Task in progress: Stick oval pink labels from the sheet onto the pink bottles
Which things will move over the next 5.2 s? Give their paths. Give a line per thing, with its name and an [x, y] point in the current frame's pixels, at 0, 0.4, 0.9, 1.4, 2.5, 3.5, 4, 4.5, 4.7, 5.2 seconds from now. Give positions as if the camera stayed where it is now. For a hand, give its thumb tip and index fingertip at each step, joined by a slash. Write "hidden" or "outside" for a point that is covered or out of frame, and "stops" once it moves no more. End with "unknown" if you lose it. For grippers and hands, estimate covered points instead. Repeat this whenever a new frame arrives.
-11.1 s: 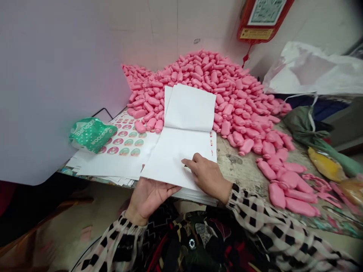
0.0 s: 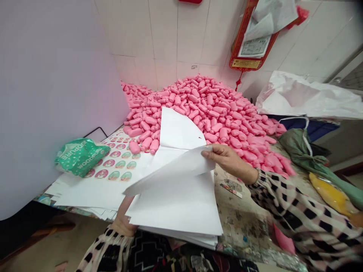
clipped stack of white label sheets: [177, 185] [181, 184] [179, 184] [180, 185] [185, 184] [182, 188] stops
right hand: [205, 152]/[201, 154] [217, 141]/[214, 141] [204, 134]/[208, 133] [210, 132]/[213, 130] [209, 137]/[211, 129] [179, 198]/[191, 195] unknown

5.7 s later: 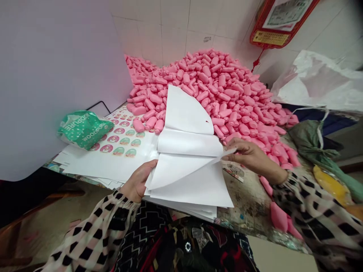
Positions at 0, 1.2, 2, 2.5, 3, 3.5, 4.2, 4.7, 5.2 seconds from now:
left hand: [167, 162]/[177, 163] [167, 166]/[175, 170] [166, 163]/[175, 168] [168, 166]/[176, 169] [169, 171]/[175, 172] [168, 171]/[175, 173] [167, 169]/[174, 171] [163, 158]/[175, 165] [166, 167]/[175, 170]

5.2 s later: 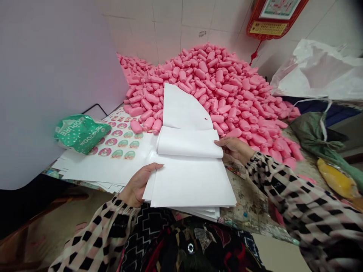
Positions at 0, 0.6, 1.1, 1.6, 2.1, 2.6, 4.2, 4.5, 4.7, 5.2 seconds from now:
left hand: [165, 169]/[175, 170] [165, 165]/[175, 169] [165, 162]/[176, 164] [167, 172]/[175, 172] [167, 172]/[174, 172] [166, 168]/[175, 170] [163, 163]/[175, 169] [153, 156]/[174, 163] [154, 155]/[173, 164] [167, 166]/[176, 175]
right hand: [214, 141]/[217, 144] [224, 136]/[221, 137] [225, 147]/[224, 146] [230, 159]/[225, 156] unknown

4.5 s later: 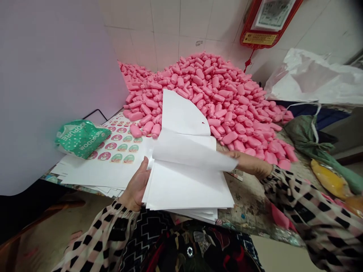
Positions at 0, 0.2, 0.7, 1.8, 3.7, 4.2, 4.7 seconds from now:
left hand: [152, 159]/[173, 166] [154, 159]/[172, 167] [166, 169]/[175, 178] [165, 168]/[175, 175] unknown
right hand: [220, 167]/[217, 165] [220, 176]/[214, 179] [214, 137]/[210, 134] [202, 123]/[203, 121] [176, 206]/[177, 174] [193, 176]/[191, 179] [185, 198]/[181, 180]

